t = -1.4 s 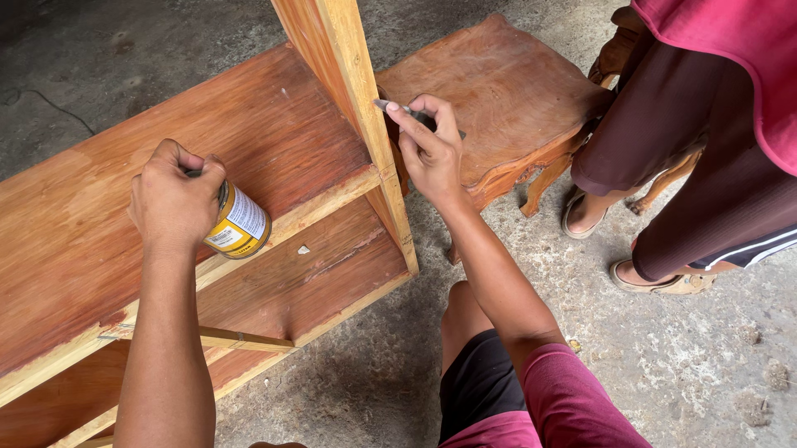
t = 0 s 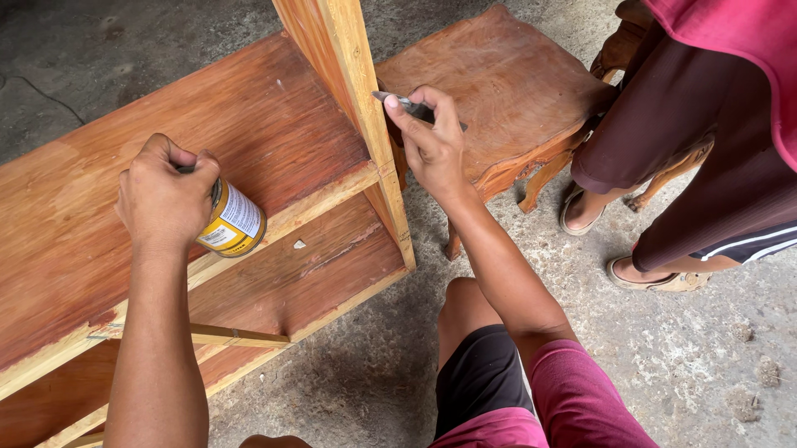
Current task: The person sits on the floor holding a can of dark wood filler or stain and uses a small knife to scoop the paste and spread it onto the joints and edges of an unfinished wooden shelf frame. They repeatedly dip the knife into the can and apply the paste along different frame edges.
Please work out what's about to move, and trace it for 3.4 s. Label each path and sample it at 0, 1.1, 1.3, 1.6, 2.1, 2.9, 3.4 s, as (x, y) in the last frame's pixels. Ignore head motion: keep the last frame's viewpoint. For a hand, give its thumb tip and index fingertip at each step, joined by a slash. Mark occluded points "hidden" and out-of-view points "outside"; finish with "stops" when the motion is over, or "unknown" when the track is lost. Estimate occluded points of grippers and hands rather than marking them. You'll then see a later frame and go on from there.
yellow can of wood filler: (229, 220) (227, 219) (228, 217) (228, 214) (256, 286) (379, 376) (394, 376)
small dark-handled knife: (417, 109) (415, 112) (430, 108) (410, 163) (402, 340) (403, 347) (393, 374)
left hand: (208, 156)/(188, 171) (205, 155)/(185, 169) (206, 153)/(187, 166) (202, 143)/(189, 158) (284, 302)/(214, 275) (389, 371)/(359, 362) (381, 382)/(363, 368)
right hand: (407, 122)/(388, 99) (411, 126)/(391, 99) (418, 118)/(401, 92) (410, 171)/(400, 147) (397, 329)/(394, 313) (417, 351)/(409, 341) (400, 373)/(394, 369)

